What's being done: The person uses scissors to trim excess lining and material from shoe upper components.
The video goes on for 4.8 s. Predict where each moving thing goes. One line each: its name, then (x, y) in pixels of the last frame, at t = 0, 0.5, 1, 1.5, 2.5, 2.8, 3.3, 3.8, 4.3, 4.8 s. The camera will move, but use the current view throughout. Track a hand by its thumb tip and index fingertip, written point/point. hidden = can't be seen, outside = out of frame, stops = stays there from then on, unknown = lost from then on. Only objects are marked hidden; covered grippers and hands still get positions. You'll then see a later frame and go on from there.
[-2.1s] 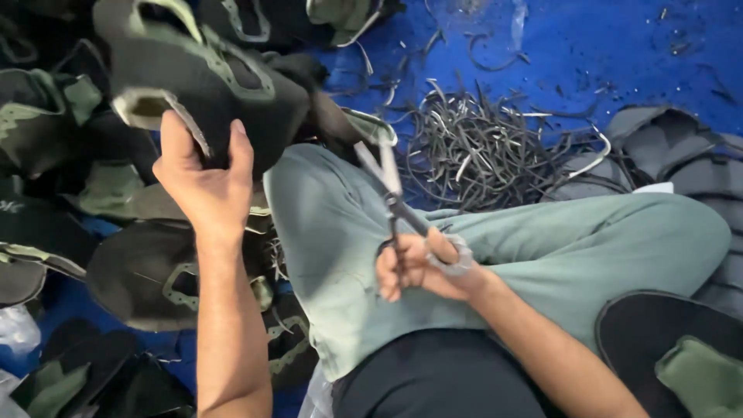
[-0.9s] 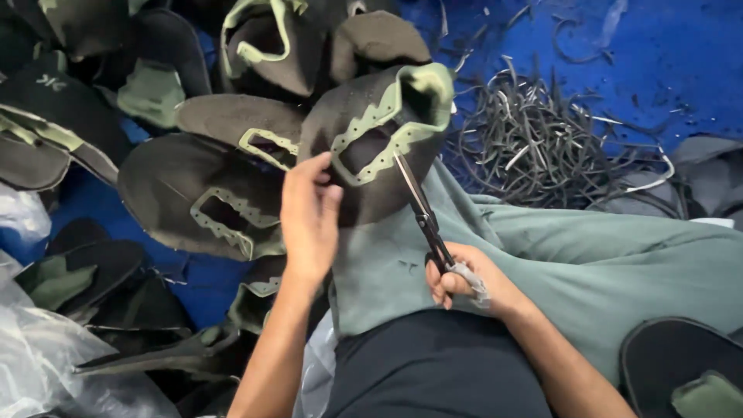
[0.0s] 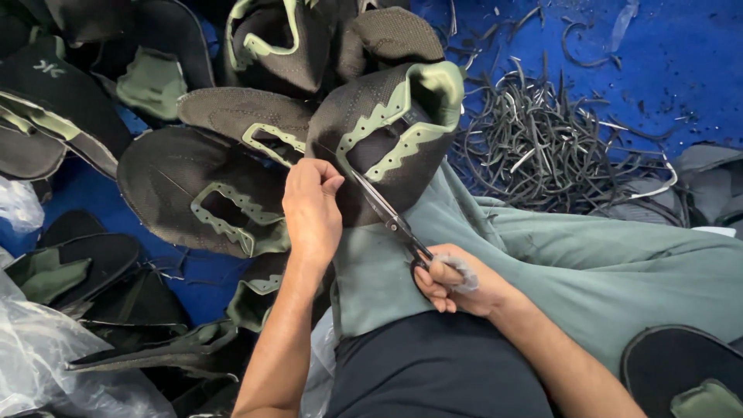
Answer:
black-handled scissors: (395, 225) (394, 224) (398, 217) (484, 186) (428, 239) (419, 245) (426, 224) (412, 224) (401, 230) (419, 254)
dark shoe upper with green trim: (381, 137) (384, 140) (383, 144) (379, 154) (391, 147) (394, 146) (395, 138) (394, 144) (392, 154) (395, 128)
left hand: (336, 179)/(330, 178) (327, 163)/(326, 150) (306, 166)/(308, 168) (330, 160)/(306, 139) (360, 198)/(373, 182) (352, 178)/(347, 173) (324, 165)/(322, 155) (345, 164)/(344, 161) (288, 160)/(282, 152) (348, 156)/(365, 137)
right hand: (429, 264)/(435, 282) (446, 257)/(428, 279) (430, 262)/(426, 277) (485, 237)/(474, 259) (469, 302)/(443, 301) (479, 290)/(446, 307) (472, 280)/(452, 293) (453, 267)/(440, 287) (435, 278)/(435, 288) (445, 308)/(453, 307)

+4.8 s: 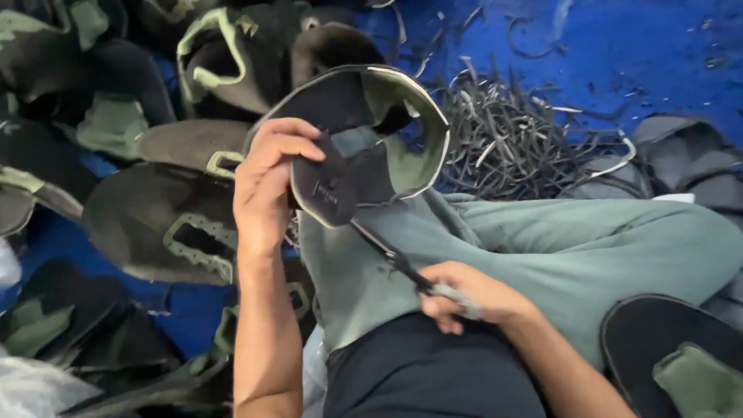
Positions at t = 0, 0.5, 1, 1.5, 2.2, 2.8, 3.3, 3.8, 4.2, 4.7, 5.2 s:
black-handled scissors: (395, 259) (417, 245) (471, 206) (472, 177) (484, 145) (486, 142) (477, 195) (475, 219) (434, 138) (446, 138) (408, 261)
dark shoe upper with green trim: (354, 139) (364, 149) (353, 157) (358, 139) (340, 152) (335, 151) (330, 148) (330, 151) (325, 150) (327, 143) (333, 138)
left hand: (310, 170)/(325, 150) (301, 193)/(289, 173) (376, 233)/(356, 166) (360, 209)/(363, 167) (313, 233)/(331, 211) (371, 198)/(364, 201) (358, 184)/(354, 187) (356, 187)/(354, 191) (231, 215)/(226, 213) (336, 224)/(337, 191) (355, 203)/(343, 193)
right hand: (424, 310)/(434, 308) (417, 309)/(442, 285) (436, 258)/(444, 260) (445, 227)/(461, 232) (449, 190)/(440, 188) (418, 179)/(436, 175) (453, 237)/(456, 248) (463, 290)/(454, 277) (396, 194)/(418, 187) (407, 188)/(416, 171) (458, 302)/(421, 297)

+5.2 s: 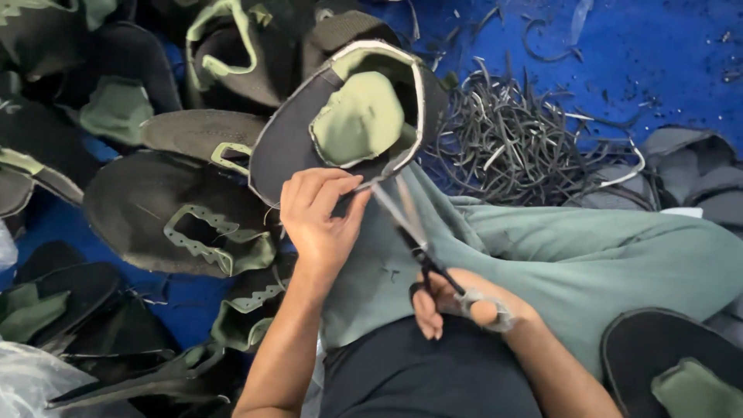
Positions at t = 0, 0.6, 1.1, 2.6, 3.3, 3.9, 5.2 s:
black-handled scissors: (420, 253) (467, 227) (460, 226) (447, 197) (454, 180) (519, 184) (342, 85)
dark shoe upper with green trim: (346, 125) (296, 87) (272, 48) (351, 140) (379, 139) hidden hidden
left hand: (367, 193)/(355, 183) (259, 160)/(239, 163) (291, 125)/(253, 90) (309, 168)/(277, 132) (363, 171)/(339, 130) unknown
right hand: (472, 296)/(432, 290) (483, 269)/(465, 296) (511, 271)/(452, 286) (428, 244)/(439, 243) (436, 220)/(456, 218) (498, 186)/(481, 200) (368, 127)/(330, 158)

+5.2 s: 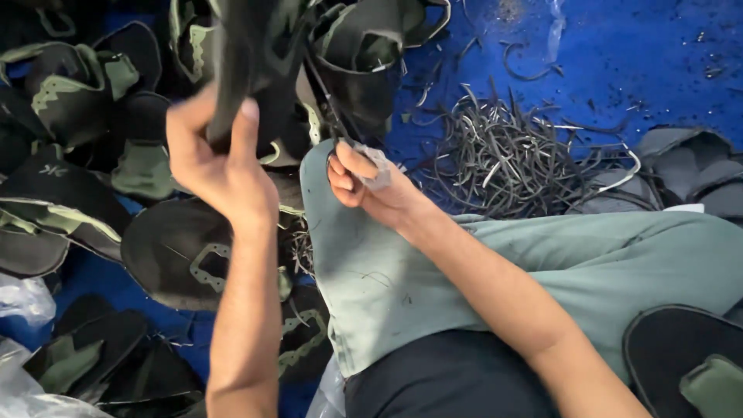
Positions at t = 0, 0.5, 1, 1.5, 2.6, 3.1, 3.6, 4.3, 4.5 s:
black-handled scissors: (336, 125) (367, 129) (428, 224) (411, 245) (386, 238) (384, 218) (449, 176) (446, 228) (406, 263)
dark shoe upper with green trim: (258, 64) (213, 133) (334, 172) (350, 170) (353, 168) (354, 170) (355, 138) (357, 181) (359, 179)
left hand: (255, 102)/(229, 104) (208, 220)/(155, 233) (293, 217)/(262, 200) (352, 225)/(352, 199) (320, 197)/(314, 185) (297, 198)/(286, 195) (331, 236)/(322, 223) (346, 229)/(342, 202) (338, 215)/(337, 212)
right hand: (359, 156)/(332, 188) (382, 152)/(372, 184) (440, 275)/(440, 278) (440, 289)/(433, 298) (436, 263)/(427, 289) (434, 246)/(412, 269) (454, 236)/(428, 225) (449, 278)/(442, 273) (459, 295)/(445, 315)

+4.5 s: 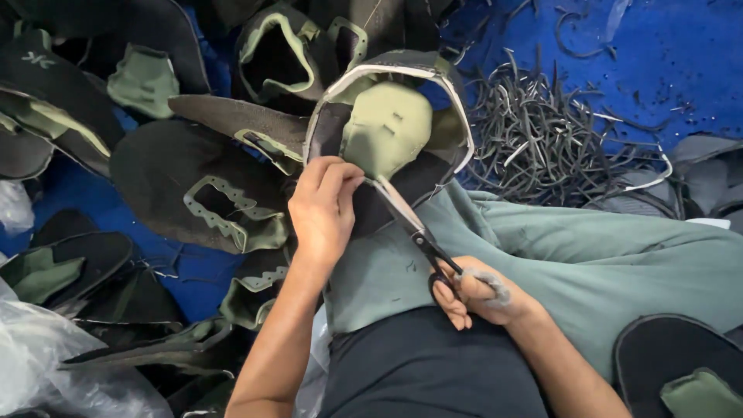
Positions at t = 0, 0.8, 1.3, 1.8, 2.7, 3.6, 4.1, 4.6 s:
black-handled scissors: (421, 239) (408, 238) (391, 226) (422, 229) (482, 274) (508, 205) (542, 152) (545, 178)
dark shoe upper with green trim: (387, 139) (381, 150) (385, 147) (374, 145) (401, 148) (407, 136) (419, 164) (390, 128)
left hand: (356, 177)/(357, 172) (336, 179)/(333, 176) (332, 185)/(331, 185) (311, 178)/(312, 180) (327, 186)/(348, 165) (376, 164)/(322, 104) (384, 203)/(364, 170) (370, 182)/(336, 142)
right hand: (477, 283)/(453, 298) (448, 272)/(438, 294) (415, 260)/(423, 283) (445, 276)/(446, 292) (517, 330)/(503, 328) (470, 250)/(479, 255) (475, 200)/(503, 182) (507, 200)/(523, 204)

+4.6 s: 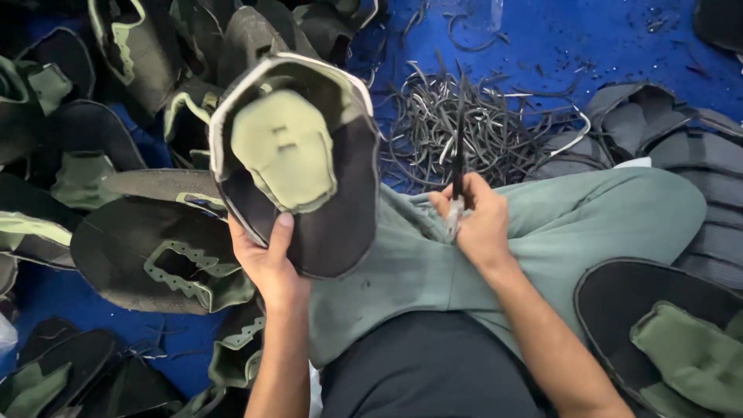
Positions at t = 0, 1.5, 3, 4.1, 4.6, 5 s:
black-handled scissors: (457, 168) (455, 168) (485, 173) (417, 180) (398, 192) (408, 184)
dark shoe upper with gray edge: hidden hidden (372, 50) (389, 78) (351, 95) (327, 107)
left hand: (290, 215)/(250, 188) (261, 122)/(241, 62) outside (359, 132)/(399, 104) (317, 137)/(359, 107) (295, 161)/(318, 127)
right hand: (430, 197)/(447, 197) (443, 179)/(437, 194) (468, 169)/(456, 182) (433, 205)/(407, 227) (431, 226)/(382, 248) (438, 218)/(384, 232)

